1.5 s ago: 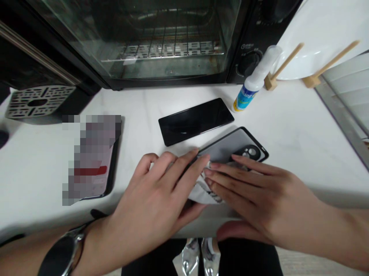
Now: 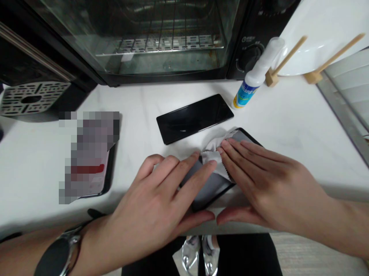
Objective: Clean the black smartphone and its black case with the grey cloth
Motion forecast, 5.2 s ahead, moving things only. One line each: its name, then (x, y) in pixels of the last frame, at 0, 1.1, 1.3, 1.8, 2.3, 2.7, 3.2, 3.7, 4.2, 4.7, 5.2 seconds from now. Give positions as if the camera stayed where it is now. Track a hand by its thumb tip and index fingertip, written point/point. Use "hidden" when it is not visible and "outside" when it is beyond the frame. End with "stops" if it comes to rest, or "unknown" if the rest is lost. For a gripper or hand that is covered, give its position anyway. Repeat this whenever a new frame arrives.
black phone case with translucent back: (218, 173) (217, 175) (239, 175) (211, 160) (235, 166) (218, 166) (214, 163) (212, 160) (218, 164) (242, 164) (232, 152)
grey cloth: (218, 154) (218, 155) (205, 209) (228, 140) (203, 204) (215, 158) (215, 143) (226, 135) (232, 149) (208, 197) (205, 174)
left hand: (210, 205)/(212, 165) (210, 208)/(211, 163) (212, 219)/(219, 174) (206, 194)/(201, 151) (211, 217)/(212, 165) (210, 202)/(203, 153) (209, 200)/(200, 149) (210, 199)/(201, 148) (211, 203)/(204, 153) (210, 208)/(216, 165) (209, 199)/(207, 149)
right hand: (216, 215)/(221, 154) (217, 217)/(224, 156) (221, 268)/(200, 201) (225, 178)/(233, 137) (221, 270)/(200, 205) (217, 214)/(217, 159) (216, 206)/(216, 149) (218, 197)/(228, 140) (225, 178)/(232, 146) (216, 242)/(200, 187) (223, 224)/(208, 185)

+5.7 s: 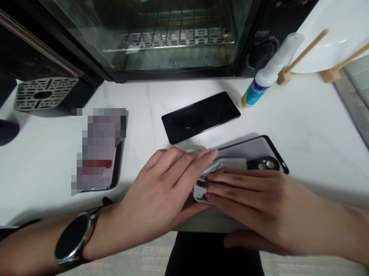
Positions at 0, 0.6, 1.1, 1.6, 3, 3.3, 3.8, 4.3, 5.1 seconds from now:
black phone case with translucent back: (241, 155) (221, 167) (248, 162) (224, 157) (216, 159) (247, 167) (216, 157) (221, 170) (213, 152)
grey cloth: (209, 176) (233, 136) (213, 175) (221, 155) (237, 131) (213, 173) (232, 139) (225, 142) (239, 127)
left hand: (211, 197)/(214, 153) (210, 199)/(211, 154) (213, 205)/(221, 164) (209, 193)/(207, 150) (207, 189)/(206, 148) (214, 210)/(222, 170) (205, 185)/(202, 147) (211, 203)/(213, 154) (205, 183)/(203, 144)
right hand: (223, 236)/(209, 198) (227, 185)/(228, 150) (224, 246)/(198, 197) (232, 192)/(225, 176) (230, 181)/(236, 140) (225, 249)/(205, 196) (235, 169)/(232, 155) (223, 200)/(220, 158) (234, 168)/(235, 139)

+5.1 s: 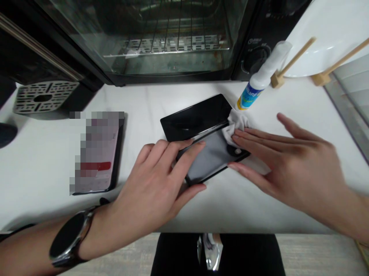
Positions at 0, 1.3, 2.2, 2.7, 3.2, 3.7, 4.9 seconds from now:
black phone case with translucent back: (211, 153) (245, 164) (230, 175) (232, 177) (222, 173) (226, 179) (227, 181)
grey cloth: (235, 128) (210, 170) (223, 171) (225, 174) (204, 175) (231, 167) (232, 167)
left hand: (203, 183)/(201, 145) (210, 200)/(215, 151) (216, 226)/(228, 191) (207, 199)/(216, 175) (184, 230)/(202, 196) (239, 225)/(253, 175) (238, 227)/(251, 179)
right hand: (231, 167)/(232, 139) (222, 235)/(199, 183) (227, 194)/(218, 150) (245, 200)/(217, 143) (241, 194)/(216, 143) (235, 195)/(217, 137) (235, 196)/(218, 136)

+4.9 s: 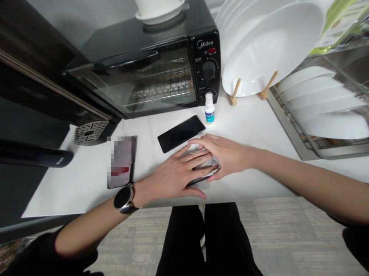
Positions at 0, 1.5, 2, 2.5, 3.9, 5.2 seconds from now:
grey cloth: (203, 163) (197, 161) (191, 166) (203, 164) (187, 171) (189, 170)
left hand: (206, 200)/(216, 170) (187, 207)/(202, 176) (181, 209)/(196, 180) (203, 198)/(212, 167) (174, 205)/(188, 182) (179, 213)/(189, 185)

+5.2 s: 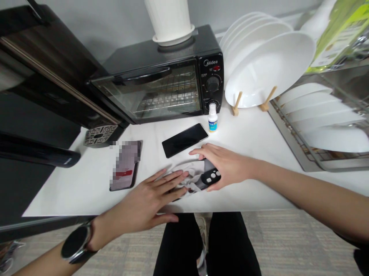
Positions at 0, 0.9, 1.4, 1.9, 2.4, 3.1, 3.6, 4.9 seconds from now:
black phone case with translucent back: (195, 179) (194, 179) (200, 176) (194, 175) (195, 169) (206, 164) (214, 152) (206, 157)
grey cloth: (190, 176) (182, 176) (207, 167) (178, 173) (191, 164) (206, 158) (195, 162) (191, 158)
left hand: (178, 220)/(190, 191) (169, 221)/(179, 191) (213, 203)/(216, 175) (170, 194)/(175, 182) (192, 158)/(194, 153) (195, 162)/(195, 156) (197, 166)/(205, 164) (196, 164)/(200, 169)
right hand: (207, 192)/(190, 155) (207, 192)/(191, 155) (206, 190)/(191, 150) (207, 187)/(191, 151) (202, 174)/(191, 156) (216, 153)/(209, 151) (203, 158)/(197, 153) (191, 157)/(185, 147)

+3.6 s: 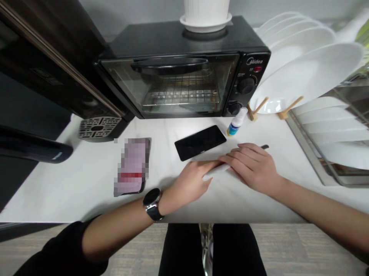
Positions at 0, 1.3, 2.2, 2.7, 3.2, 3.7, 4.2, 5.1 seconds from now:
black phone case with translucent back: (236, 159) (226, 164) (223, 166) (232, 161) (225, 164) (232, 159) (223, 166) (223, 163)
grey cloth: (218, 169) (218, 166) (222, 157) (211, 183) (224, 156) (208, 187) (223, 157) (224, 155)
left hand: (217, 172)/(225, 171) (215, 170)/(219, 176) (211, 172)/(222, 172) (203, 184)/(212, 184) (212, 173)/(227, 167) (207, 183)/(215, 179) (210, 171)/(223, 170) (209, 171)/(224, 165)
right hand: (227, 166)/(219, 159) (221, 166)/(209, 152) (226, 146)/(217, 147) (209, 175)/(199, 163) (230, 142)/(222, 147) (208, 179)/(195, 165) (227, 145)/(215, 141) (227, 143)/(216, 144)

